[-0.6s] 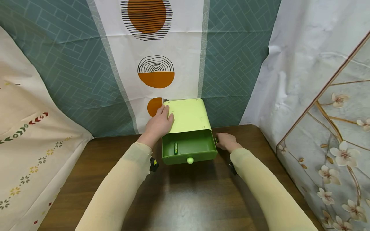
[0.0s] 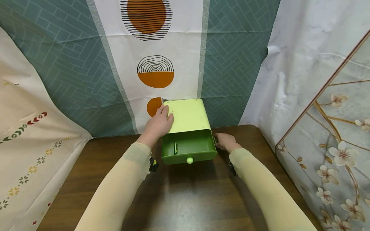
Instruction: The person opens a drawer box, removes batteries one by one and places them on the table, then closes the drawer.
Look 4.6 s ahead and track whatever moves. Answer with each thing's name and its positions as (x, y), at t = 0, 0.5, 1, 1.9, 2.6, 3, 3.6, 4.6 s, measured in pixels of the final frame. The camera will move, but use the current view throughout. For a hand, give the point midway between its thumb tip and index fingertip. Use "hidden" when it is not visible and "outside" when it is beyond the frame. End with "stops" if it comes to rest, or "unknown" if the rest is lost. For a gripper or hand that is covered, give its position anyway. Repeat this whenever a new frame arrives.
right hand: (214, 142) (213, 141) (213, 141) (214, 141) (219, 138) (219, 137) (217, 133) (207, 132)

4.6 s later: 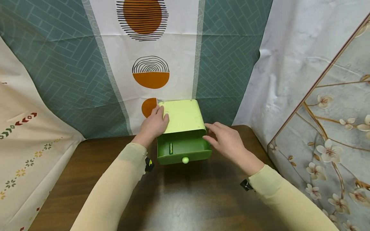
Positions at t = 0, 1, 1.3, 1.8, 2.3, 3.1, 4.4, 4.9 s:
right hand: (203, 132) (186, 139) (181, 142) (175, 145) (172, 146) (171, 151) stops

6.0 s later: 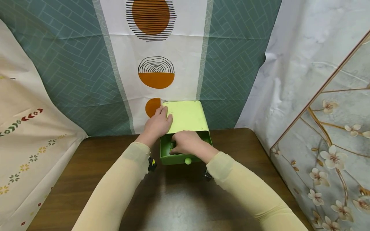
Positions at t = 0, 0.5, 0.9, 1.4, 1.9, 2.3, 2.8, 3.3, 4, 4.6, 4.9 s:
green battery: (172, 147) (173, 146) (174, 145) (178, 143) (183, 139) (189, 140) (197, 137) (209, 135) (221, 135) (223, 140) (223, 142)
right hand: (172, 152) (171, 151) (173, 151) (176, 149) (182, 146) (188, 145) (196, 141) (207, 138) (219, 138) (222, 141) (222, 142)

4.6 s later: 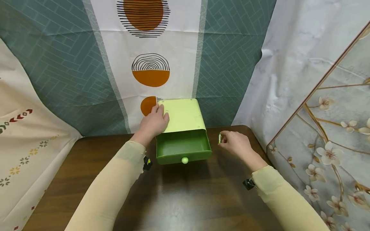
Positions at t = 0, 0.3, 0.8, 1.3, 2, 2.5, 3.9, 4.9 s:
green battery: (220, 139) (220, 140) (221, 143) (220, 145) (218, 144) (216, 141) (213, 139) (212, 140)
right hand: (218, 139) (218, 141) (220, 144) (218, 146) (216, 146) (212, 142) stops

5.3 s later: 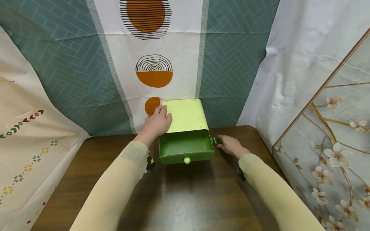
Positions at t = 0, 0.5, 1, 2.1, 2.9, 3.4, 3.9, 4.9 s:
right hand: (216, 141) (219, 139) (219, 137) (219, 139) (215, 145) (209, 151) (199, 157) (185, 164)

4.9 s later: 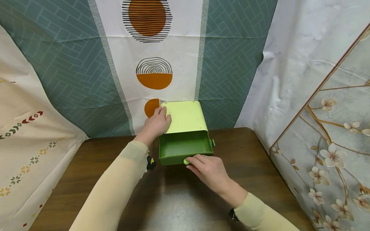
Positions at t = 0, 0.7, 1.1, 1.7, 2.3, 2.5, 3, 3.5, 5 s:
green drawer with round knob: (186, 150) (185, 148) (185, 145) (184, 141) (184, 138) stops
right hand: (185, 164) (184, 160) (183, 156) (182, 148) (182, 143) (181, 142) (181, 140) (181, 141) (184, 150)

